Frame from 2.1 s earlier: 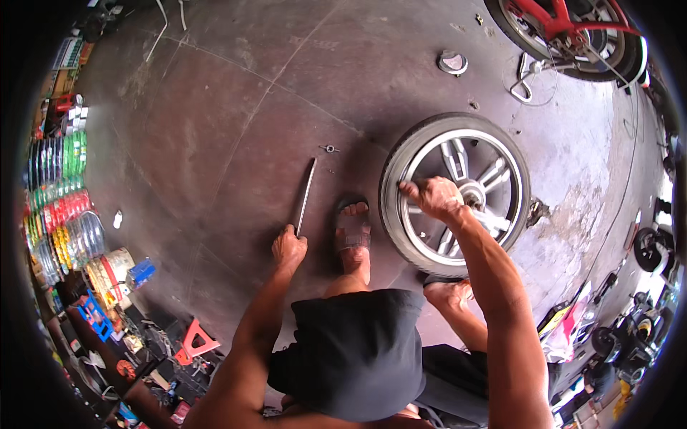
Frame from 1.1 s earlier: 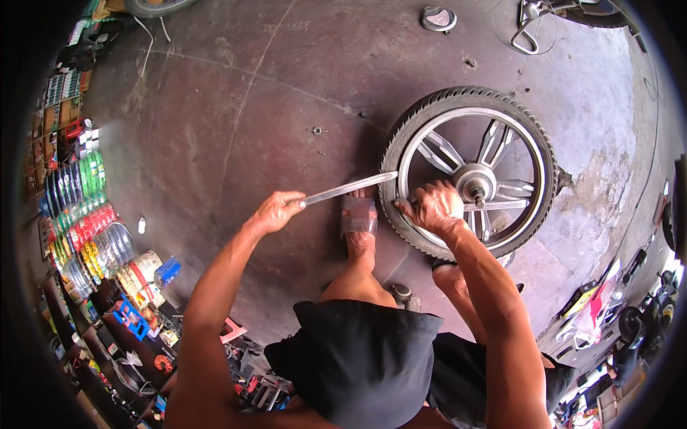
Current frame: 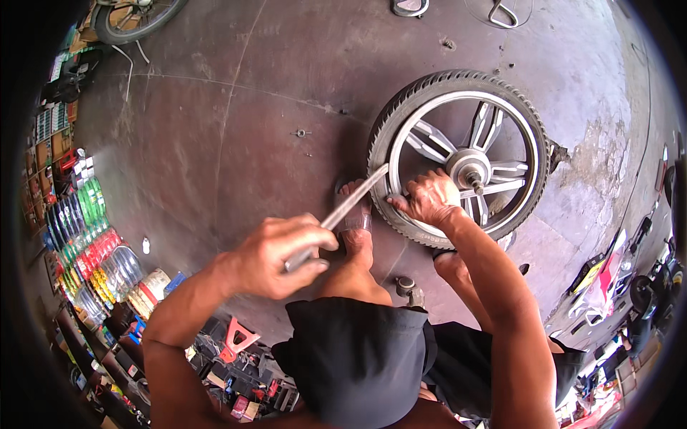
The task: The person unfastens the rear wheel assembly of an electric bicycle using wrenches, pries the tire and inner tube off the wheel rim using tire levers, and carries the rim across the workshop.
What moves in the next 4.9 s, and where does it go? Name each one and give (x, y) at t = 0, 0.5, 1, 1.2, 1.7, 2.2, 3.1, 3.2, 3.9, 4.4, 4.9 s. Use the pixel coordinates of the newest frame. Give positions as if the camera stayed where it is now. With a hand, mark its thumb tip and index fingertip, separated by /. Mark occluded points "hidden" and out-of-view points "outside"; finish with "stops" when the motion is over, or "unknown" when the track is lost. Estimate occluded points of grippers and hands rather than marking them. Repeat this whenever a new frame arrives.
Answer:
spoked wheel with black tire: (459, 161) (468, 154) (462, 145) (454, 142) (445, 148) (436, 154) (404, 168) (407, 165) (418, 144) (457, 148) (456, 152)
flat steel tire lever: (338, 214) (407, 163) (455, 128) (455, 134) (471, 142) (467, 168) stops
flat steel tire lever: hidden hidden hidden (504, 248) (407, 149) (278, 167) (256, 222) (269, 218) (305, 191) (315, 197) (328, 203)
left hand: (328, 256)/(332, 247) (500, 166)/(490, 157) (449, 131)/(441, 122) (437, 130)/(426, 126) (412, 143)/(406, 119) (264, 170)/(279, 165) (229, 239)/(242, 224) (237, 240)/(249, 227) (275, 204)/(280, 198) (445, 197)/(445, 200) (289, 226)/(288, 219)
right hand: (391, 200)/(414, 193) (394, 189)/(394, 164) (429, 199)/(427, 190) (421, 213)/(426, 206) (442, 92)/(429, 98) (372, 119)/(407, 117) (337, 167)/(366, 154) (339, 163)/(368, 148) (349, 148)/(376, 146) (381, 160)/(404, 154) (380, 157)/(403, 157)

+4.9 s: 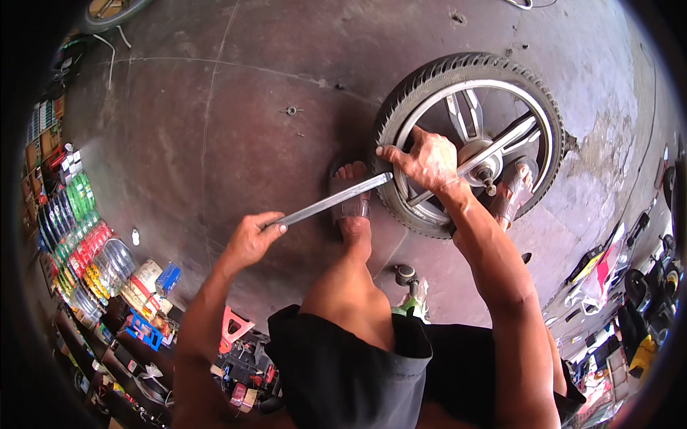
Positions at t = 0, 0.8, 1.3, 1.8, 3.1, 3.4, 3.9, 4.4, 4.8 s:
spoked wheel with black tire: (470, 146) (460, 142) (463, 146) (498, 144) (460, 137) (461, 137) (495, 139) (485, 133) (494, 118)
flat steel tire lever: (326, 203) (338, 200) (345, 194) hidden (323, 184) (312, 144) (445, 181) (442, 68) outside
left hand: (284, 229)/(283, 220) (302, 215)/(302, 205) (338, 204)/(337, 187) (554, 138)/(547, 125) (276, 215)/(272, 204) (263, 151)/(263, 147) (517, 287)/(532, 268) outside outside
right hand: (385, 150)/(410, 148) (387, 148)/(415, 142) (385, 149)/(413, 142) (426, 128)/(415, 109) (402, 104)/(406, 109) (398, 98)/(405, 103) (437, 93)/(414, 99) (473, 96)/(432, 92) (408, 105)/(409, 98)

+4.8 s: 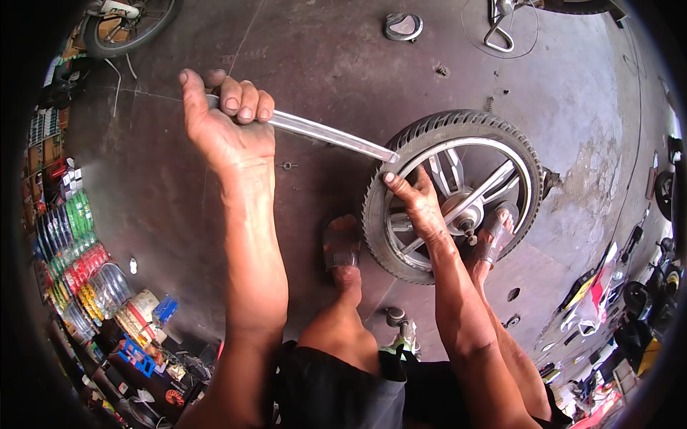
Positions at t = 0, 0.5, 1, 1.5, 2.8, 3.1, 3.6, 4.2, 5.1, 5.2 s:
spoked wheel with black tire: (453, 197) (432, 196) (453, 214) (439, 237) (408, 268) (450, 261) (456, 230) (458, 233) (450, 219) (448, 222)
flat steel tire lever: (462, 207) (462, 207) (462, 207) (468, 207) (283, 257) stops
flat steel tire lever: (306, 128) (313, 133) (470, 224) (422, 98) (223, 324) (270, 303) (303, 263) (468, 237) (297, 258) (300, 257)
left hand: (184, 74)/(220, 76) (214, 80)/(253, 93) (495, 269)/(499, 262) (446, 186)/(424, 154) (217, 309)/(232, 308) (251, 309)/(258, 295) (285, 267)/(294, 256) (482, 243)/(486, 226) (294, 260)/(299, 250) (293, 261)/(298, 252)
right hand: (387, 175)/(391, 163) (379, 167)/(383, 163) (399, 232)/(422, 220) (418, 245)/(419, 245) (375, 281)/(397, 259) (368, 265)/(392, 243) (366, 243)/(392, 224) (384, 249)/(392, 231) (370, 254)/(398, 251) (369, 257)/(390, 249)

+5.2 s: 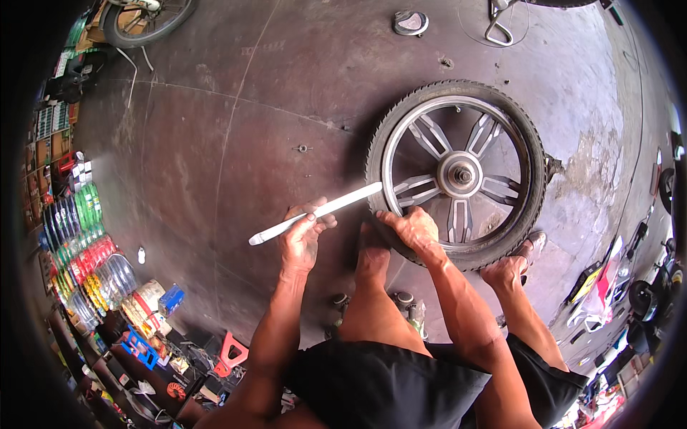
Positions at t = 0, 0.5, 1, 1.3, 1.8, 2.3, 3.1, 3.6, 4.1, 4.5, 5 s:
spoked wheel with black tire: (456, 176) (449, 174) (444, 177) (443, 177) (440, 180) (444, 183) (435, 177) (442, 181) (446, 178) (443, 173) (440, 176)
flat steel tire lever: (317, 213) (372, 189) (373, 156) (311, 199) (314, 201) (442, 161) (304, 194) (310, 207) (398, 196) (355, 124) (340, 180)
left hand: (310, 217)/(315, 209) (398, 184)/(394, 178) (346, 144)/(348, 152) (287, 197)/(292, 194) (308, 201)/(309, 192) (439, 156)/(436, 150) (286, 187)/(294, 188) (296, 202)/(305, 197) (406, 190)/(402, 186) (342, 113)/(342, 117) (351, 183)/(338, 175)
right hand: (383, 219)/(402, 216) (384, 217)/(405, 222) (399, 234)/(408, 216) (369, 191)/(390, 187) (365, 202)/(389, 193) (365, 217)/(373, 194) (392, 238)/(402, 203) (371, 208)/(395, 190) (386, 192)/(403, 183) (377, 190)/(397, 179) (390, 180)/(399, 173)

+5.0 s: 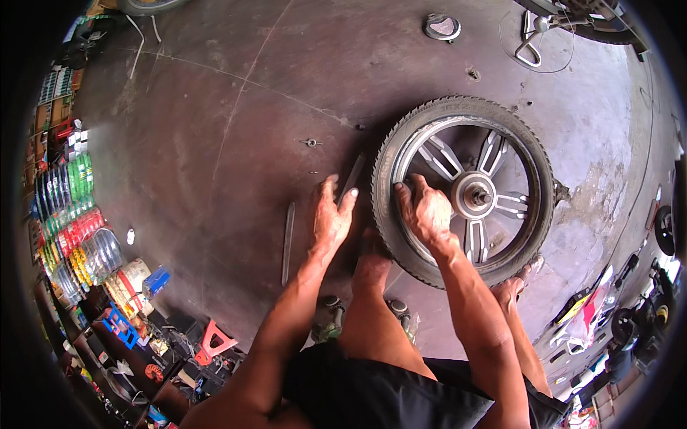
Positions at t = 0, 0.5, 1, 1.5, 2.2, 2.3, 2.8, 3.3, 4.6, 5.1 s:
spoked wheel with black tire: (464, 193) (503, 200) (516, 219) (522, 247) (441, 315) (441, 315) (470, 300) (486, 269) (460, 206) (462, 206)
flat steel tire lever: (350, 180) (405, 168) hidden hidden hidden hidden hidden hidden hidden hidden
left hand: (363, 185)/(347, 174) (435, 201)/(418, 176) (471, 157)/(455, 117) (291, 176)/(281, 152) (429, 343)/(438, 331) (416, 340)/(429, 324) (413, 333)/(421, 321) (432, 326)/(437, 307) (428, 265)/(427, 256) (435, 276)/(433, 262)
right hand: (406, 188)/(415, 181) (425, 216)/(429, 213) (473, 290)/(490, 259) (433, 295)/(453, 281) unknown

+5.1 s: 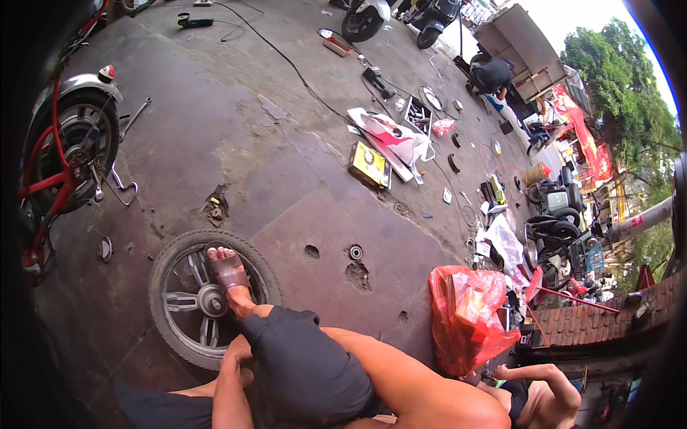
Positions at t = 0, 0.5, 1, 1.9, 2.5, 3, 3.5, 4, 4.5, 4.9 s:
spoked wheel with black tire: (215, 300) (214, 300) (225, 315) (225, 315) (225, 315) (225, 309) (230, 309) (236, 302) (227, 308) (229, 302)
gray rubber inner tube: hidden hidden (241, 348) (230, 393) (238, 370) (208, 358) (194, 342) (209, 302) (188, 338) (188, 338)
left hand: (251, 344)/(247, 339) (249, 340)/(249, 341) (228, 341)/(233, 343) (272, 395)/(257, 390) (247, 376)/(251, 377) (208, 359)/(205, 354) (189, 335)/(189, 335) (217, 319)/(211, 305) (178, 349)/(176, 356) (188, 351)/(197, 352)
right hand: (298, 340)/(292, 332) (289, 334)/(284, 327) (304, 342)/(300, 334) (367, 326)/(364, 319) (266, 277)/(254, 254) (232, 325)/(225, 305) (226, 345)/(235, 310) (241, 320)/(250, 298) (286, 315)/(273, 322) (266, 319)/(248, 314)

